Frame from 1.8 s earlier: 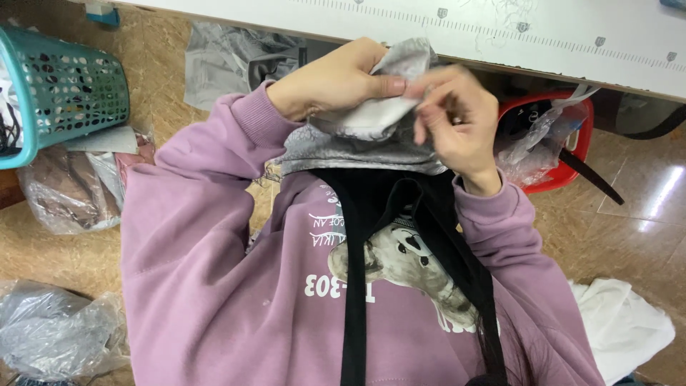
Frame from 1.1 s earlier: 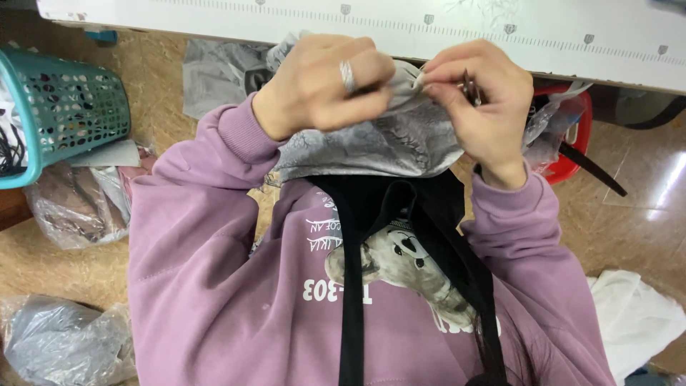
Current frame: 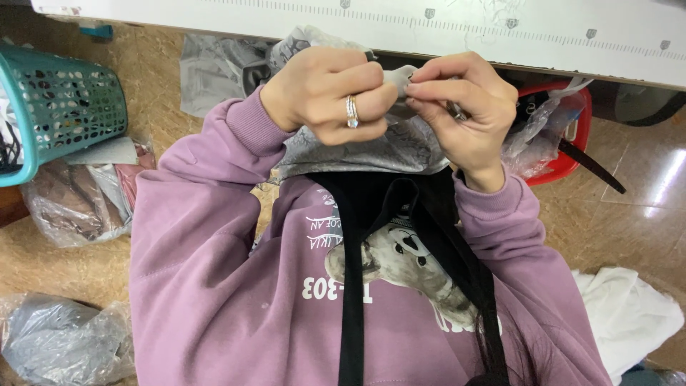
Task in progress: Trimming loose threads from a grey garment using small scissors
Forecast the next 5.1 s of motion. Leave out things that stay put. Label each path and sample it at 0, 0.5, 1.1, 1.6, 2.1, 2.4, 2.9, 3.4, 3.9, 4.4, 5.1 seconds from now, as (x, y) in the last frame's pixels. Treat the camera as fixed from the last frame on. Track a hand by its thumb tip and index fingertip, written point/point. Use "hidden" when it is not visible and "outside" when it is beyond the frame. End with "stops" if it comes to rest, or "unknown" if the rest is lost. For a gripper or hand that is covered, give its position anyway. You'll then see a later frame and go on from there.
grey patterned garment: (394, 137) (386, 140) (365, 131) (391, 116) (387, 116) (401, 115) (392, 118) (400, 116) (384, 122) (384, 136) (395, 121)
small metal thread snips: (456, 109) (424, 130) (437, 111) (564, 65) (556, 34) (500, 49) (439, 106) (469, 94) (459, 106) (467, 106) (481, 106)
left hand: (394, 113)/(367, 114) (396, 110)/(376, 104) (390, 61)/(366, 81) (386, 27)/(428, 6) (399, 56)/(361, 82) (407, 42)/(379, 83) (415, 51)/(389, 98) (412, 52)/(380, 93) (412, 87)/(385, 95) (401, 95)/(385, 96) (385, 106)/(372, 78)
right hand: (412, 90)/(414, 92) (415, 85)/(418, 83) (411, 110)/(416, 114) (531, 35)/(527, 51) (543, 29)/(532, 12) (476, 39)/(490, 30) (425, 111)/(422, 65) (460, 92)/(465, 50) (433, 80)/(443, 86) (421, 123)/(424, 122) (438, 99)/(450, 98)

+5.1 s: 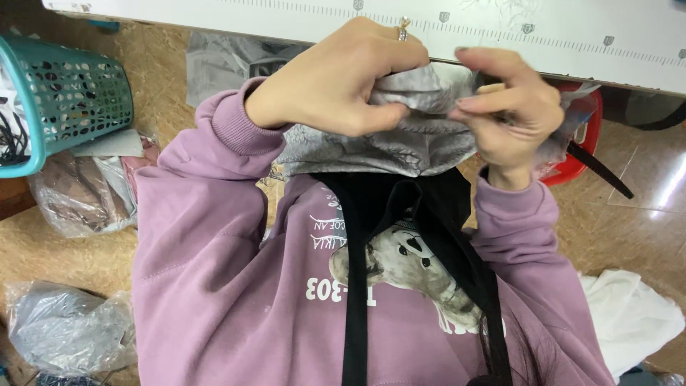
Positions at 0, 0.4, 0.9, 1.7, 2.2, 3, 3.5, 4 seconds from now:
grey patterned garment: (407, 127) (408, 123) (406, 129) (368, 149) (394, 143) (374, 134) (393, 130) (406, 127)
small metal thread snips: (495, 113) (634, 46) (581, 37) (435, 111) (461, 87) (463, 112) (476, 112) (520, 134)
left hand: (398, 111)/(385, 83) (376, 66)/(386, 65) (401, 87)/(377, 90) (383, 115)/(385, 108) (378, 111)/(384, 110) (400, 81)/(369, 94) (393, 85)/(360, 99) (421, 111)/(405, 125)
right hand: (451, 103)/(464, 103) (600, 39)/(585, 29) (539, 12)/outside (418, 114)/(418, 65) (449, 91)/(452, 45) (432, 95)/(435, 106) (452, 91)/(449, 106) (498, 110)/(491, 112)

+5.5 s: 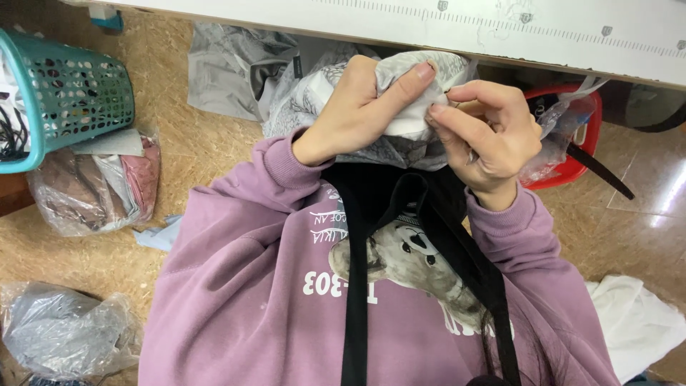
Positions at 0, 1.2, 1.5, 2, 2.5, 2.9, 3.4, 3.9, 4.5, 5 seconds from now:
grey patterned garment: (402, 120) (397, 122) (426, 116) (430, 120) (423, 129) (423, 128) (421, 128) (412, 129) (397, 120) (396, 107)
small metal thread snips: (477, 145) hidden hidden (484, 131) (485, 111) (484, 105) (472, 113) (470, 112) (495, 112) (614, 20)
left hand: (428, 70)/(388, 106) (405, 84)/(398, 91) (421, 128)/(406, 103) (431, 108)/(422, 119) (419, 127)/(409, 123) (413, 121)/(411, 115) (422, 113)/(398, 113) (415, 95)/(393, 106) (381, 54)/(364, 86) (415, 50)/(412, 87)
right hand: (439, 113)/(436, 109) (454, 81)/(451, 84) (462, 40)/(465, 47) (452, 101)/(451, 99) (429, 98)/(437, 99) (427, 96)/(438, 101) (441, 89)/(437, 82) (453, 94)/(454, 98) (468, 102)/(458, 103) outside/(582, 14)

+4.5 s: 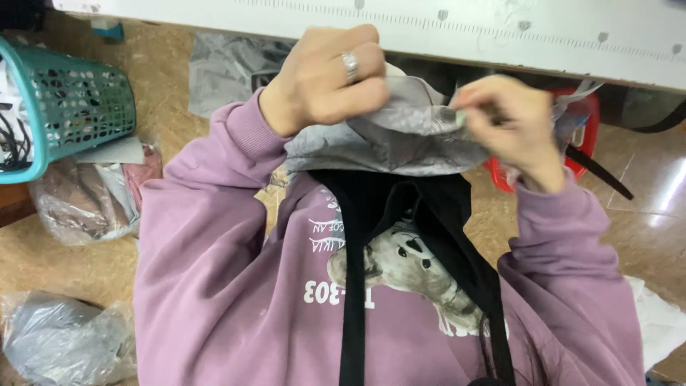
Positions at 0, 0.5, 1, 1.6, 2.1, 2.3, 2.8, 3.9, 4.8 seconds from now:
grey patterned garment: (397, 123) (395, 110) (405, 110) (404, 116) (406, 120) (406, 121) (383, 119) (429, 126) (430, 128)
small metal thread snips: (495, 114) (614, 20) (561, 30) (455, 107) (481, 104) (485, 113) (473, 117) (484, 108) (484, 98)
left hand: (379, 59)/(362, 90) (413, 53)/(411, 90) (426, 44)/(435, 98) (436, 60)/(445, 88) (437, 64)/(433, 100) (435, 64)/(413, 94) (419, 97)/(401, 105) (428, 110)/(414, 114) (436, 103)/(410, 110)
right hand: (468, 103)/(457, 105) outside/(581, 14) (537, 8)/(559, 44) (440, 112)/(438, 72) (469, 93)/(464, 62) (429, 104)/(453, 66) (443, 96)/(442, 107) (439, 86)/(438, 88) (442, 79)/(447, 88)

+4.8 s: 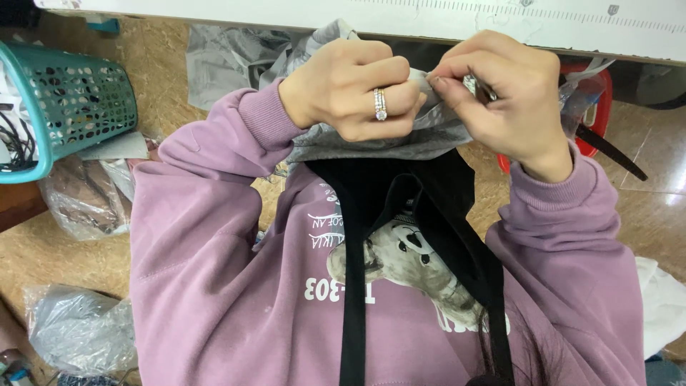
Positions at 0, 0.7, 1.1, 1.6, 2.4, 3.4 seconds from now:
grey patterned garment: (423, 123) (396, 126) (388, 127) (388, 100) (385, 104) (386, 106)
small metal thread snips: (480, 89) (474, 92) (458, 112) (585, 8) (445, 86) (469, 93)
left hand: (427, 98)/(400, 106) (402, 84)/(377, 95) (406, 94)/(377, 86) (400, 32)/(371, 55) (404, 39)/(375, 75) (421, 55)/(408, 82)
right hand: (436, 71)/(442, 79) (442, 87)/(448, 94) (439, 108)/(435, 106) (585, 10)/outside (430, 92)/(424, 52) (440, 63)/(450, 69)

